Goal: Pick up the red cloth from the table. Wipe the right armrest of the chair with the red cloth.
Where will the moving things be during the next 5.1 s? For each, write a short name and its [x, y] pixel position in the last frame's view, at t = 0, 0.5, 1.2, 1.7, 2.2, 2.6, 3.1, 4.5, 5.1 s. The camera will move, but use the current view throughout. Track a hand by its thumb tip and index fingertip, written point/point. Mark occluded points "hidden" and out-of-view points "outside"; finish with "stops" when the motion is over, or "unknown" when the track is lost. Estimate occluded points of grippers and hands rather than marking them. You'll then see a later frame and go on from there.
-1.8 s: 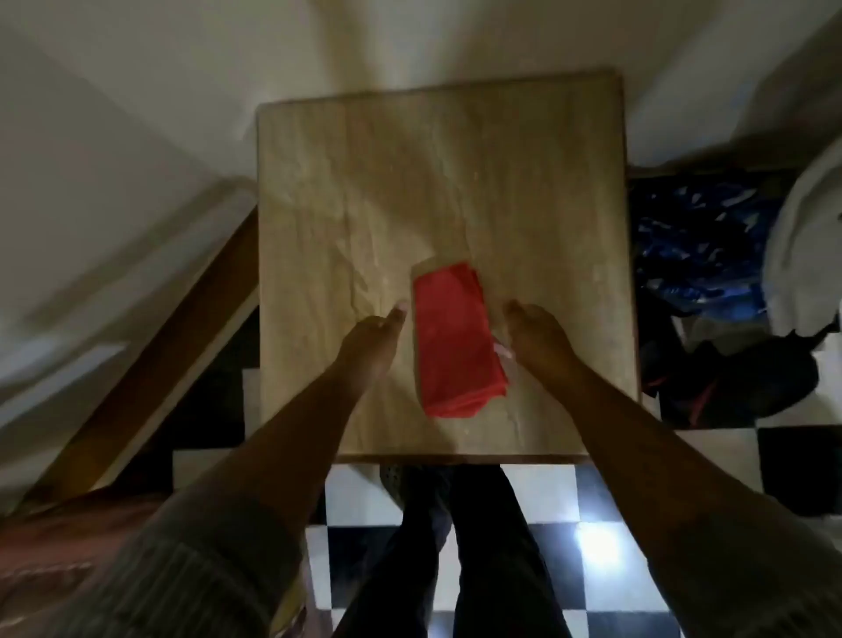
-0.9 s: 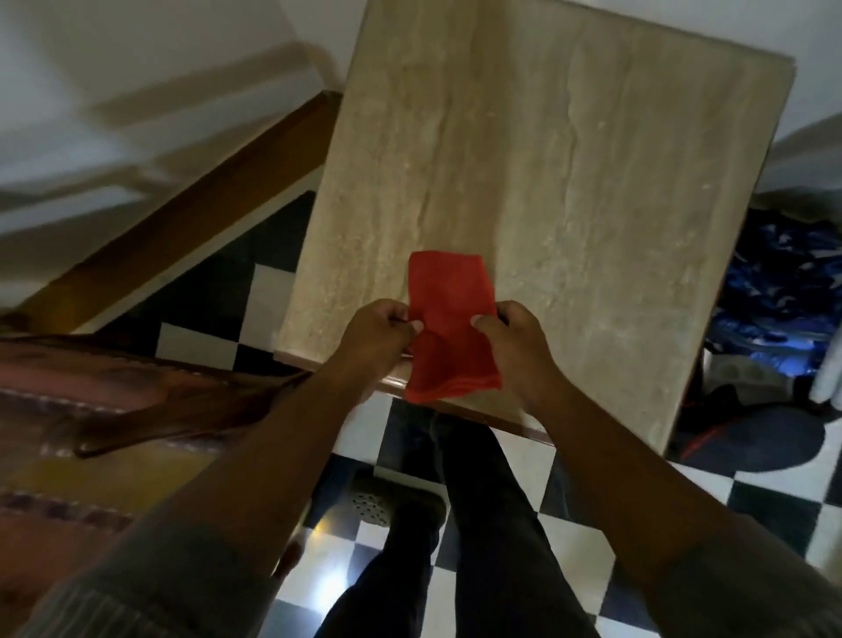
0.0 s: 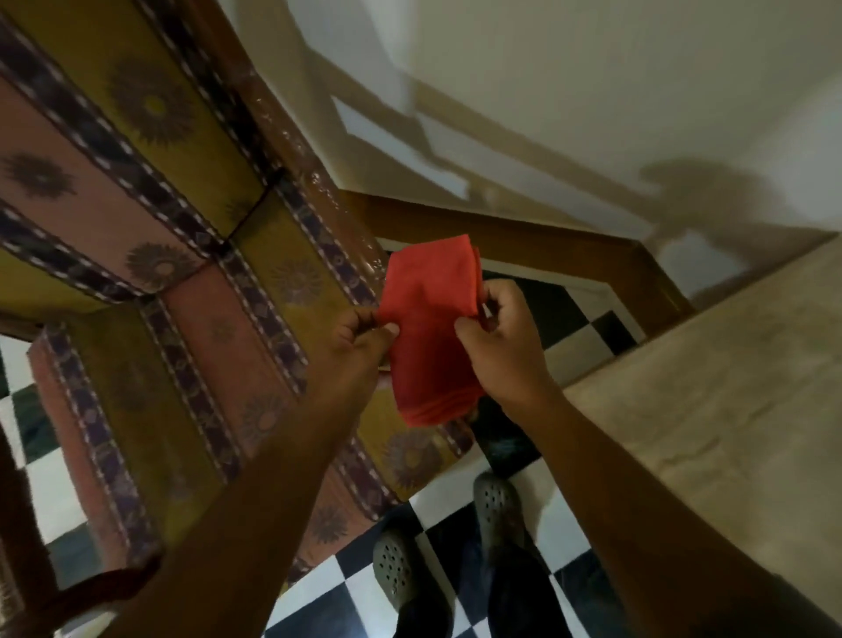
red cloth: [433, 329] [421, 322] [370, 287] [356, 267] [336, 222] [327, 211] [300, 164] [283, 146] [291, 167]
left hand: [390, 327]/[396, 323] [364, 321]/[371, 333] [339, 321]/[302, 286] [340, 319]/[302, 284] [325, 327]/[306, 268] [304, 303]/[293, 236] [308, 303]/[296, 246] stops
right hand: [454, 315]/[461, 295] [382, 340]/[401, 285] [364, 277]/[380, 226] [340, 243]/[363, 196] [315, 214]/[318, 168] [317, 221]/[305, 176] [286, 176]/[269, 129] [260, 142]/[262, 98] [281, 175]/[273, 126]

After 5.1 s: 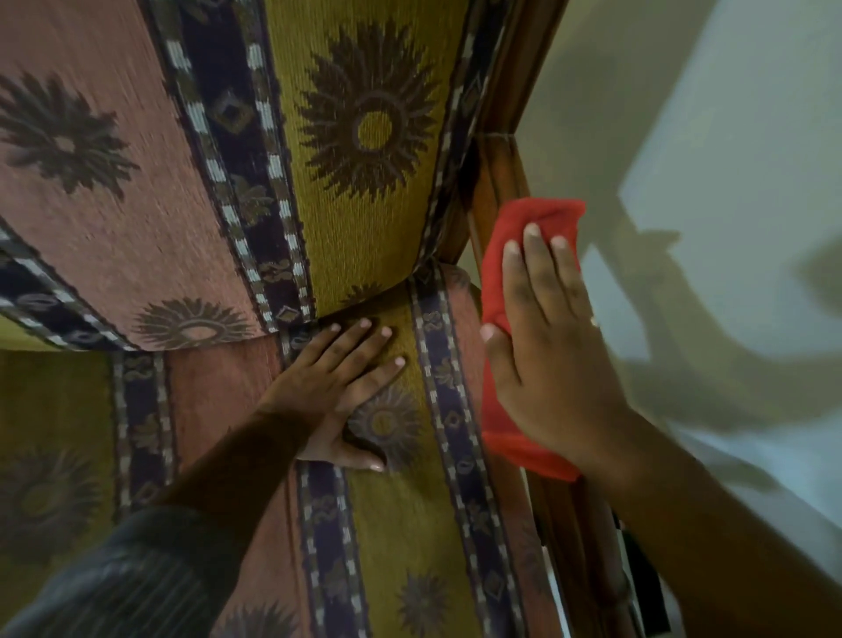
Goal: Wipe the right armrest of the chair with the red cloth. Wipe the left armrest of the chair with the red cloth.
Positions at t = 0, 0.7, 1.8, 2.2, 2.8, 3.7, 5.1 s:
red cloth: [530, 337] [545, 378] [541, 368] [509, 256] [574, 518] outside outside
left hand: [388, 463]/[394, 354] [388, 493]/[378, 382] [395, 541]/[373, 409] [396, 543]/[372, 413] [394, 553]/[369, 427] outside outside
right hand: [491, 321]/[517, 242] [506, 354]/[534, 280] [499, 358]/[533, 276] [472, 250]/[507, 163] [543, 534]/[561, 445] [662, 635]/[664, 601] outside/[8, 592]

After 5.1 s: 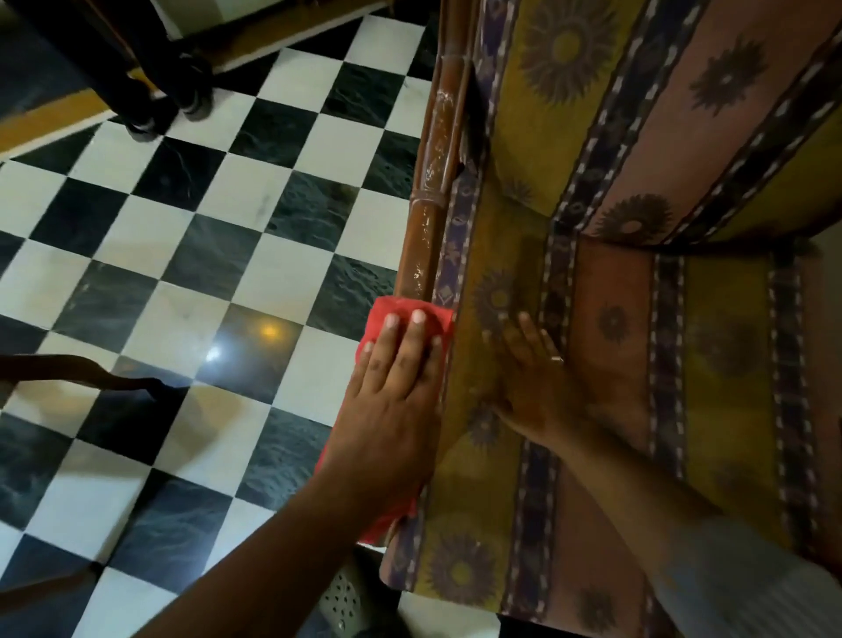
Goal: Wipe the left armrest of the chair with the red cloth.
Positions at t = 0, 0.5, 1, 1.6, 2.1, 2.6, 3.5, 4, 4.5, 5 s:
red cloth: [392, 416] [416, 316] [402, 364] [427, 231] [399, 370] [388, 428] [401, 366] [434, 196] [449, 132] [448, 133]
left hand: [459, 409]/[434, 336] [461, 289]/[447, 231] [442, 359]/[433, 292] [469, 210]/[459, 150] [439, 361]/[423, 291] [430, 413]/[416, 344] [442, 349]/[442, 285] [472, 175]/[469, 114] [481, 110]/[471, 56] [487, 123]/[482, 68]
right hand: [479, 391]/[492, 338] [454, 383]/[471, 329] [455, 383]/[472, 327] [456, 384]/[473, 327] [450, 385]/[465, 330] [455, 384]/[474, 329] [454, 392]/[477, 336] [465, 308]/[478, 252] stops

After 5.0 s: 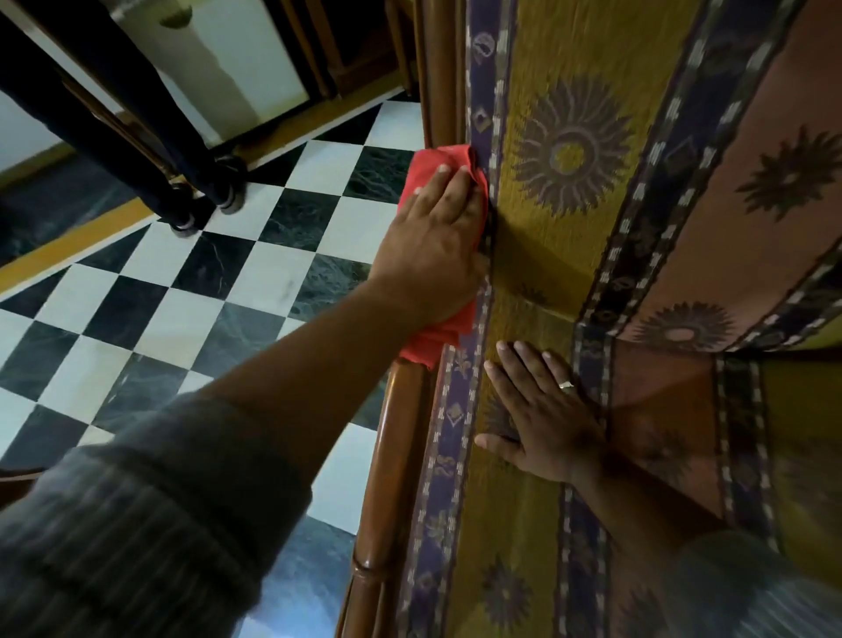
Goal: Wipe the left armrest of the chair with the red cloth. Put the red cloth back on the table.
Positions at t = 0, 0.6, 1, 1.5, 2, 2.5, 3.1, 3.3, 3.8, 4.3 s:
red cloth: [441, 255] [437, 262] [436, 257] [437, 266] [402, 474] [391, 511] outside hidden hidden hidden
left hand: [483, 244]/[475, 182] [464, 240]/[432, 176] [474, 252]/[473, 177] [468, 261]/[445, 187] [463, 486]/[436, 396] [350, 487]/[351, 513] outside unknown
right hand: [479, 436]/[495, 362] [479, 435]/[496, 360] [478, 437]/[495, 362] [480, 438]/[495, 361] [489, 468]/[501, 382] [400, 483]/[413, 505] outside unknown

